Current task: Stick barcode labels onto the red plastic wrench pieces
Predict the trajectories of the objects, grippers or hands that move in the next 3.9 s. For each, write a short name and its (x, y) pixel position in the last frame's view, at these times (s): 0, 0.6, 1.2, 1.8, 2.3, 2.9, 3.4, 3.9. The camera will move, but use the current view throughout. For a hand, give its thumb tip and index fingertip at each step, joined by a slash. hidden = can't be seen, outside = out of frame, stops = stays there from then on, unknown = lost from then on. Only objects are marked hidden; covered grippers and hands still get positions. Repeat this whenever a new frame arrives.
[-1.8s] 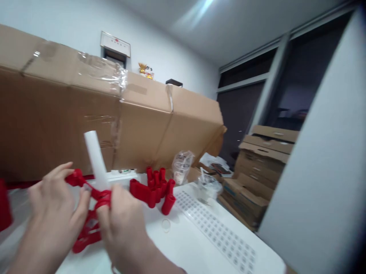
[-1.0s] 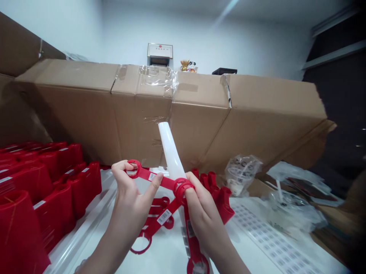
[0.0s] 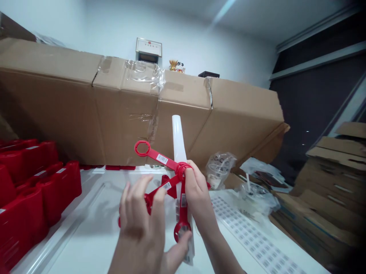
bunch of red plastic wrench pieces: (173, 180) (175, 181) (168, 181) (162, 184) (162, 173) (158, 189) (160, 191) (167, 183)
white barcode label strip: (182, 171) (185, 171) (186, 188) (184, 190) (183, 188) (180, 194) (183, 195) (190, 190)
left hand: (177, 217)/(169, 193) (167, 214)/(170, 197) (157, 199)/(156, 206) (149, 202)/(152, 200) (143, 175)/(141, 170) (124, 160)/(127, 171) (139, 179)/(138, 173) (150, 172)/(167, 187)
right hand: (183, 166)/(183, 177) (187, 162)/(185, 174) (184, 165)/(187, 175) (178, 168)/(180, 174) (182, 167)/(182, 176) (175, 169)/(173, 176) (177, 168)/(177, 176) (191, 164)/(187, 170)

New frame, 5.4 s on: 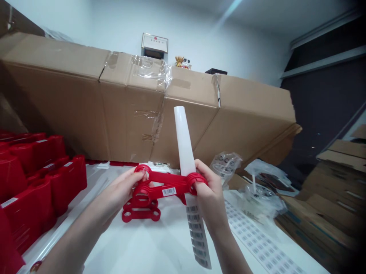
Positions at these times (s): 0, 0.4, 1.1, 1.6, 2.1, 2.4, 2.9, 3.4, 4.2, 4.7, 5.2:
bunch of red plastic wrench pieces: (169, 186) (172, 196) (175, 198) (178, 196) (179, 194) (177, 184) (174, 186) (177, 180) (176, 180) (177, 186) (177, 204)
white barcode label strip: (190, 186) (187, 186) (180, 186) (189, 178) (185, 183) (184, 180) (180, 193) (188, 179) (182, 183) (183, 196) (185, 193)
left hand: (147, 169)/(146, 179) (140, 163)/(137, 178) (144, 163)/(142, 172) (163, 178)/(152, 188) (163, 192)/(150, 186) (181, 205)/(174, 214) (175, 201)/(173, 210) (178, 211)/(182, 210) (174, 203)/(175, 210) (172, 186)/(165, 180) (144, 168)/(124, 148)
right hand: (189, 177)/(189, 181) (184, 175)/(182, 175) (179, 176)/(176, 180) (190, 175)/(192, 177) (183, 176)/(182, 176) (184, 176)/(187, 177) (184, 179)/(178, 176) (192, 177)/(191, 175) (187, 180)/(189, 180) (185, 180)/(180, 175) (186, 180)/(177, 166)

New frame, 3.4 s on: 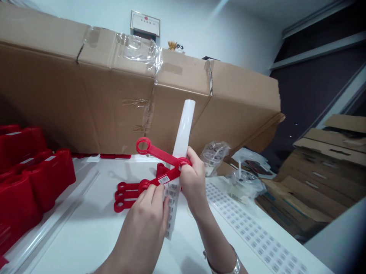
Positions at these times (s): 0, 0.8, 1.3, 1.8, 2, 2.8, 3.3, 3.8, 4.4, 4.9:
bunch of red plastic wrench pieces: (167, 169) (165, 168) (166, 174) (165, 192) (165, 192) (163, 197) (162, 199) (161, 200) (159, 201) (156, 198)
white barcode label strip: (177, 167) (172, 171) (172, 184) (173, 180) (173, 181) (171, 181) (169, 183) (168, 184) (167, 183) (165, 176)
small barcode label: hidden hidden hidden (107, 132) (100, 131) (148, 183) (145, 182) (144, 182) (144, 182) (147, 175)
small barcode label: hidden hidden hidden (125, 137) (122, 135) (128, 143) (131, 144) (131, 145) (130, 142) (107, 138)
small barcode label: hidden hidden hidden (132, 141) (128, 137) (136, 153) (134, 152) (134, 154) (133, 154) (108, 144)
left hand: (167, 198)/(172, 197) (163, 191)/(164, 197) (159, 175)/(152, 169) (129, 157)/(106, 137) (128, 161)/(102, 133) (143, 179)/(120, 151) (141, 177)/(126, 153) (141, 176)/(127, 152) (141, 176)/(125, 150) (141, 169)/(109, 145)
right hand: (182, 165)/(181, 163) (177, 168)/(178, 168) (175, 168)/(169, 163) (175, 168)/(166, 154) (175, 170)/(165, 155) (174, 176)/(168, 175) (173, 177)/(169, 181) (171, 178)/(164, 180) stops

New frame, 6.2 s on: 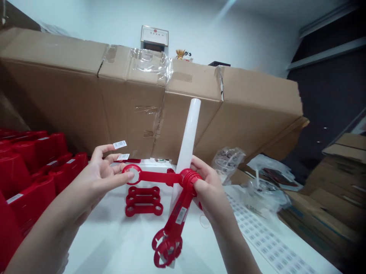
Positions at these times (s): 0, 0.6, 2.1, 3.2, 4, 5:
bunch of red plastic wrench pieces: (178, 204) (176, 212) (176, 215) (176, 215) (173, 219) (176, 208)
white barcode label strip: (181, 175) (180, 184) (179, 183) (179, 183) (177, 180) (181, 180)
small barcode label: (181, 215) (174, 220) (173, 224) (173, 224) (167, 228) (174, 215)
small barcode label: (120, 145) (157, 184) (158, 185) (160, 185) (159, 184) (161, 180)
small barcode label: (123, 157) (149, 163) (148, 167) (151, 168) (138, 153) (135, 150)
left hand: (136, 164)/(119, 146) (158, 180)/(143, 167) (160, 175)/(144, 172) (161, 176)/(147, 172) (157, 175)/(137, 159) (150, 170)/(135, 155)
right hand: (181, 175)/(174, 159) (181, 180)/(175, 174) (178, 183)/(170, 170) (180, 186)/(180, 181) (178, 185)/(176, 185) (183, 180)/(174, 168)

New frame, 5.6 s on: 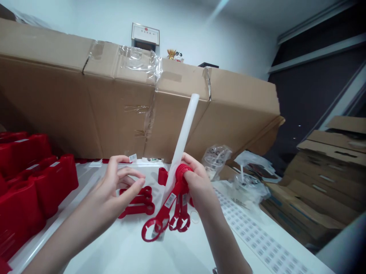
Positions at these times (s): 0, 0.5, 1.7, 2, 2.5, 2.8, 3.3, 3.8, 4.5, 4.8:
bunch of red plastic wrench pieces: (176, 202) (160, 208) (173, 201) (173, 197) (173, 196) (170, 196) (167, 198) (148, 198) (148, 214) (137, 266)
white barcode label strip: (176, 161) (151, 188) (148, 186) (151, 190) (149, 193) (149, 192) (149, 195) (128, 189) (121, 169) (105, 162)
small barcode label: (133, 158) hidden hidden hidden (163, 187) (163, 189) (162, 192) (148, 179) (129, 161) (122, 154)
left hand: (143, 172)/(131, 163) (164, 182)/(154, 178) (170, 197)/(155, 177) (174, 210)/(166, 179) (169, 211)/(168, 186) (169, 210)/(167, 188) (170, 213)/(167, 205) (143, 212)/(148, 185) (137, 161)/(132, 171) (122, 153)/(120, 166)
right hand: (177, 173)/(171, 161) (162, 174)/(155, 162) (170, 159)/(175, 180) (170, 157)/(175, 179) (166, 160)/(178, 165) (164, 159)/(177, 169) (166, 157)/(179, 169) (172, 197)/(151, 191) (157, 215)/(155, 215) (143, 266)/(142, 262)

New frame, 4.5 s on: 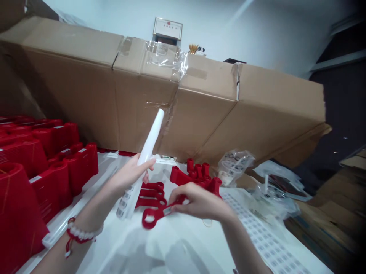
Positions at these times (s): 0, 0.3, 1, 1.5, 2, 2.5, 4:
bunch of red plastic wrench pieces: (165, 210) (149, 256) stops
white barcode label strip: (142, 164) (129, 155) (151, 166) (194, 148) (195, 153) (191, 156) (178, 164)
red plastic wrench piece: (149, 202) (149, 202) (149, 202) (149, 202) (159, 206) (154, 211) (157, 164)
small barcode label: (151, 157) (144, 149) (164, 158) hidden hidden hidden (152, 153)
left hand: (158, 157)/(151, 167) (145, 148)/(142, 160) (160, 153)/(162, 160) (163, 198)/(163, 193) (163, 210)/(165, 202) (163, 208)/(164, 199) (151, 151)/(148, 159)
right hand: (173, 212)/(171, 212) (155, 258)/(154, 253) (155, 181)/(149, 179) (190, 160)/(188, 163) (190, 162)/(186, 163) (188, 164)/(183, 165) (177, 159)/(177, 172)

